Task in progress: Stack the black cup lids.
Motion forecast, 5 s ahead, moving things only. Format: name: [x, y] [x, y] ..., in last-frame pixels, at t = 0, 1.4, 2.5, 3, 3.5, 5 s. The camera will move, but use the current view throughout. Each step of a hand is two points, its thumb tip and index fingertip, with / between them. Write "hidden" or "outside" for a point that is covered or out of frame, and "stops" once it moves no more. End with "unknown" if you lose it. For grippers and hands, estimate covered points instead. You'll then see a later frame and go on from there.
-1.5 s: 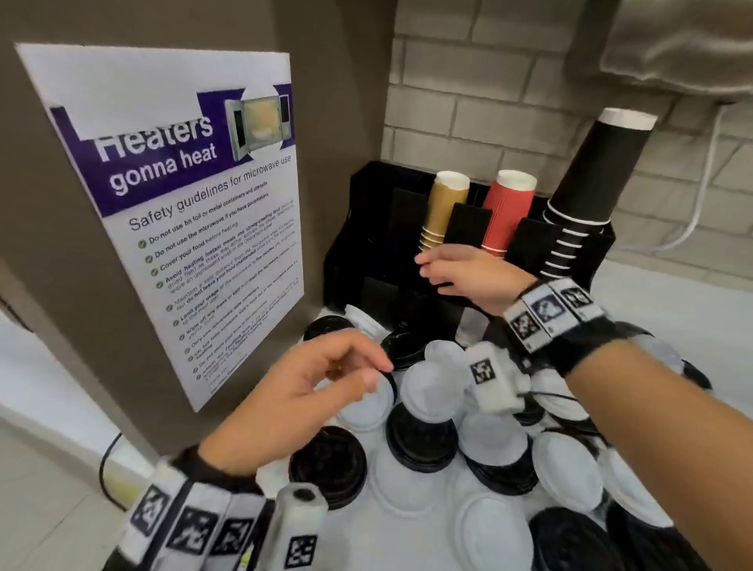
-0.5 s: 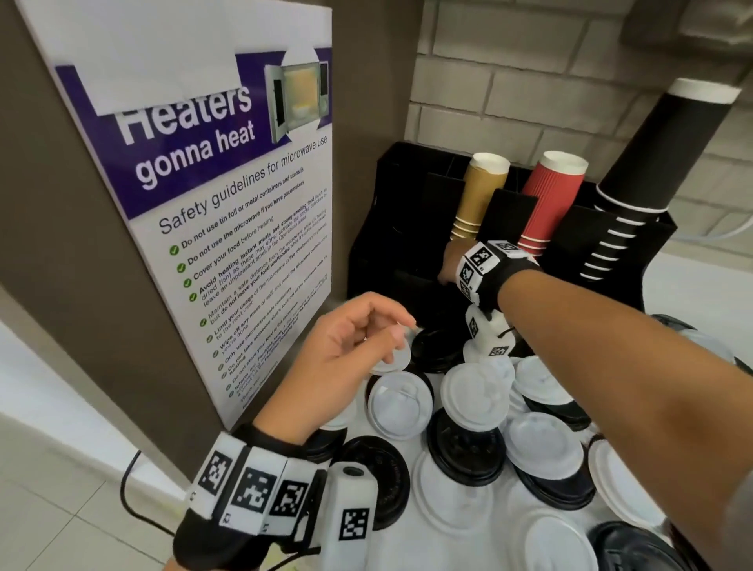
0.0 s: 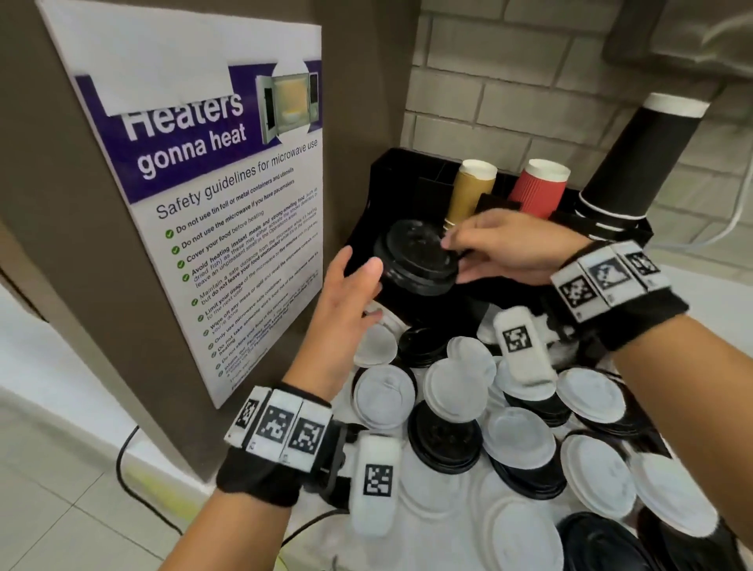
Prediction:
stack of black cup lids: [415, 255] [342, 311] [338, 292] [330, 285] [324, 282] [330, 280]
black cup lid: [422, 345] [420, 319] hidden hidden hidden hidden
left hand: [378, 265]/[358, 240] [339, 276]/[345, 269] [330, 260]/[339, 257] [327, 250]/[333, 243] [323, 250]/[328, 235] [329, 248]/[330, 242]
right hand: [438, 243]/[430, 252] [411, 321]/[404, 288] [350, 351]/[343, 324] [370, 341]/[363, 320] [338, 355]/[325, 311] [347, 302]/[340, 302]

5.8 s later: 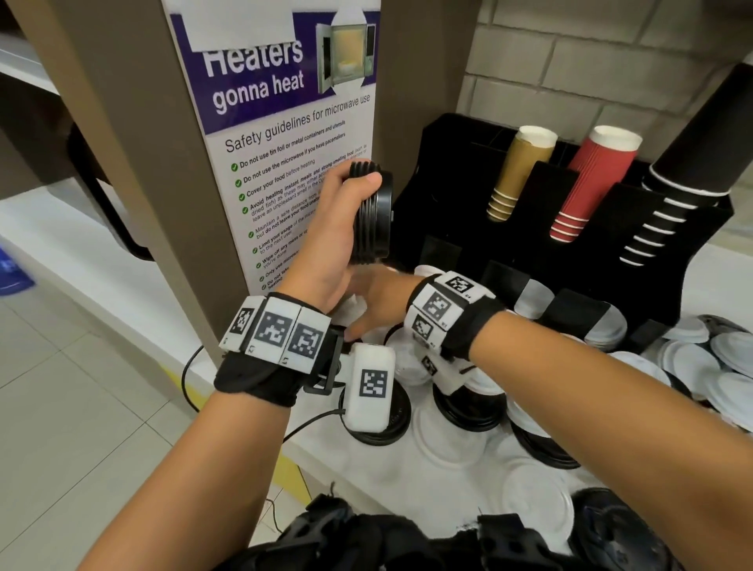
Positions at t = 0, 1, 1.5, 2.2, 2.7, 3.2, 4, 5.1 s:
stack of black cup lids: [372, 214] [388, 244] [406, 250] [390, 217] [393, 223] [418, 263] [392, 243] [392, 237]
black cup lid: [379, 412] [379, 412] [379, 412] [373, 423] [433, 267] [446, 264] hidden hidden
white cup lid: [409, 356] [409, 356] [409, 356] [409, 356] [409, 356] [409, 356] [409, 356] [450, 281]
left hand: [376, 176]/[379, 166] [397, 209]/[396, 201] [412, 216]/[412, 207] [398, 184]/[391, 168] [401, 188]/[394, 177] [424, 230]/[425, 223] [401, 220]/[392, 205] [399, 211]/[392, 200]
right hand: [341, 333]/[346, 295] [421, 254]/[415, 195] [419, 280]/[421, 208] [385, 420]/[386, 402] [421, 278]/[429, 229] [441, 288]/[438, 224] [424, 383]/[378, 333] [432, 365]/[389, 330]

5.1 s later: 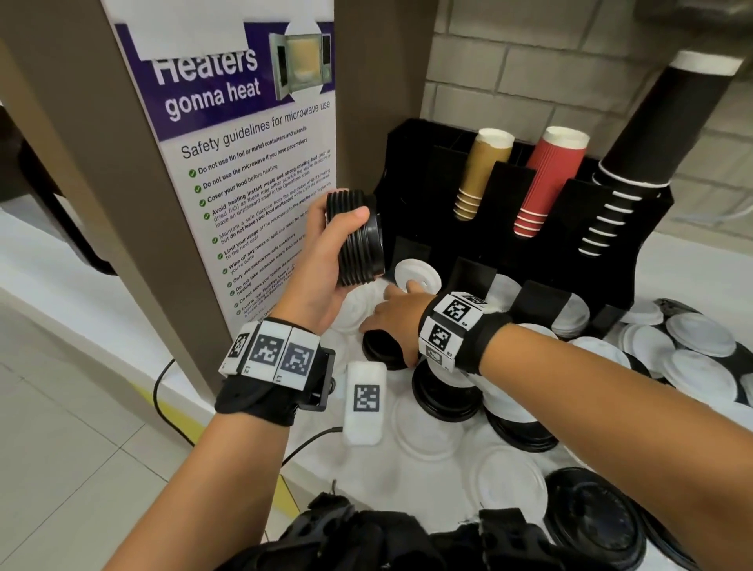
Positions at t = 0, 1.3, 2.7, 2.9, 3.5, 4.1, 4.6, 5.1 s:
stack of black cup lids: [358, 238] [413, 267] [360, 243] [356, 238] [346, 236] [404, 270] [405, 265] [371, 245]
black cup lid: [386, 346] [436, 265] hidden hidden hidden hidden hidden hidden
black cup lid: [447, 392] [447, 392] [419, 358] [418, 376] [403, 257] [437, 269] hidden hidden
white cup lid: [452, 367] [452, 367] hidden [430, 358] [440, 342] hidden hidden hidden
left hand: [362, 212]/[357, 202] [413, 247]/[411, 228] [365, 220]/[354, 214] [362, 214]/[352, 211] [351, 211]/[346, 208] [411, 252]/[409, 235] [421, 253]/[407, 229] [382, 231]/[373, 215]
right hand: [408, 363]/[364, 331] [432, 292]/[437, 227] [405, 361]/[377, 309] [418, 394]/[388, 342] [400, 277]/[406, 224] [439, 290]/[431, 224] [430, 276]/[431, 216] [467, 351]/[460, 303]

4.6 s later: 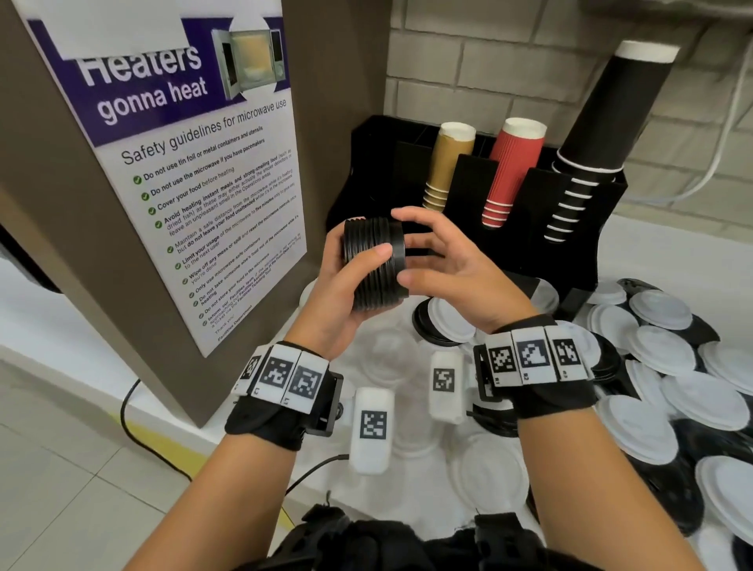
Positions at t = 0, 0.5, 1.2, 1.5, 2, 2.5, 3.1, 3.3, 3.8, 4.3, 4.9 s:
stack of black cup lids: [374, 263] [339, 244] [354, 243] [364, 245] [390, 268] [403, 267] [398, 267] [396, 262] [399, 269] [401, 272] [420, 286]
black cup lid: [439, 323] [439, 323] [443, 323] [445, 299] [436, 254] [444, 261] hidden hidden hidden hidden hidden
black cup lid: [498, 414] [498, 414] [498, 414] [498, 414] [498, 414] [498, 414] [498, 414] [498, 414] [503, 402] [495, 394] [462, 268]
left hand: [388, 249]/[374, 226] [347, 229]/[340, 214] [362, 224]/[354, 214] [372, 227]/[363, 215] [400, 255]/[396, 232] [411, 253]/[404, 237] [372, 242]/[418, 245] [366, 237]/[410, 238] [374, 243]/[417, 247] [375, 242]/[423, 248] [413, 257]/[441, 261]
right hand: [399, 272]/[395, 211] [444, 343]/[435, 296] [437, 341]/[429, 297] [440, 319]/[427, 278] [437, 288]/[427, 219] [429, 294]/[427, 222] [465, 355]/[451, 313] [507, 425]/[462, 360] [513, 431]/[471, 368] [509, 429]/[463, 376] [444, 302]/[468, 237]

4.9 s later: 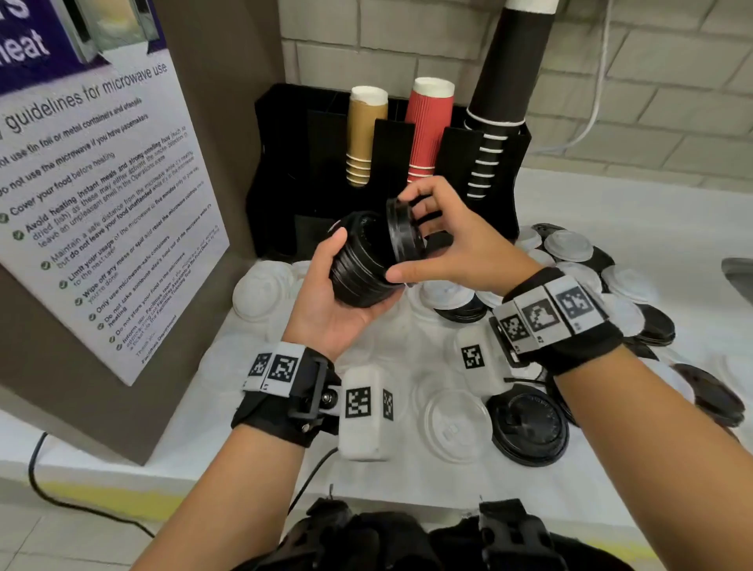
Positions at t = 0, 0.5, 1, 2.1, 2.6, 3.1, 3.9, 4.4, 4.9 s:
stack of black cup lids: [362, 260] [386, 266] [415, 272] [383, 249] [400, 261] [416, 275] [390, 268] [364, 256] [369, 254]
black cup lid: [402, 234] [402, 249] [425, 253] hidden hidden hidden hidden hidden hidden
black cup lid: [528, 425] [528, 425] [528, 425] [525, 428] [511, 379] [446, 262] [401, 251] hidden hidden
black cup lid: [462, 310] [462, 310] [462, 310] [462, 310] [462, 310] [462, 310] [462, 310] [457, 305] [459, 289]
left hand: [350, 232]/[378, 231] [369, 239]/[385, 234] [394, 245]/[431, 245] [347, 224]/[404, 228] [371, 237]/[416, 238] [400, 246]/[430, 252] [360, 244]/[402, 247] [333, 235]/[380, 233] [338, 235]/[386, 237]
right hand: [390, 272]/[402, 202] [388, 288]/[383, 211] [406, 294]/[399, 215] [550, 468]/[487, 381] [518, 409]/[477, 338] [444, 275]/[438, 218] [457, 237]/[455, 240] [446, 302]/[453, 266] [449, 302]/[434, 268]

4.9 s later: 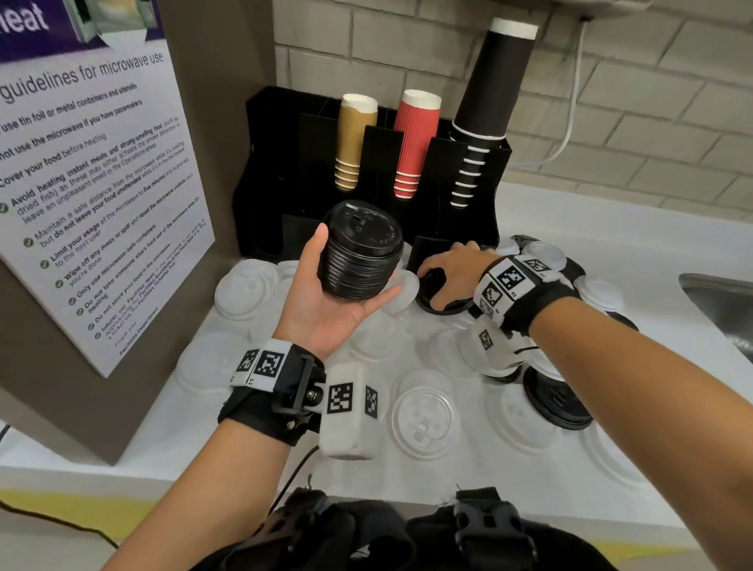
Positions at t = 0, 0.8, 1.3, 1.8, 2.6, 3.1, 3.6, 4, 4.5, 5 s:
stack of black cup lids: [359, 251] [404, 282] [419, 283] [420, 271] [451, 241] [493, 270] [505, 282] [499, 268] [468, 249] [471, 241]
black cup lid: [442, 292] [443, 259] [438, 264] hidden hidden hidden hidden hidden hidden hidden
black cup lid: [508, 305] [508, 305] [508, 305] [508, 305] [539, 248] [540, 242] [542, 258] [537, 243] [502, 223] [511, 213]
white cup lid: [489, 347] [489, 347] [489, 347] [489, 347] [489, 347] [489, 347] [489, 347] [489, 347] [486, 342] [454, 308]
left hand: [329, 231]/[376, 235] [383, 256]/[418, 261] [393, 259]/[430, 267] [390, 251]/[430, 250] [422, 226]/[460, 223] [466, 244]/[498, 242] [471, 258]/[497, 260] [478, 249]/[504, 244] [457, 231]/[462, 225] [452, 219]/[473, 215]
right hand: [433, 304]/[419, 272] [446, 266]/[434, 226] [431, 284]/[427, 236] [502, 247]/[504, 241] [509, 248]/[510, 226] [519, 227]/[515, 220] [514, 255]/[514, 236] [561, 231]/[551, 232] [491, 363]/[459, 309] [495, 380]/[486, 325]

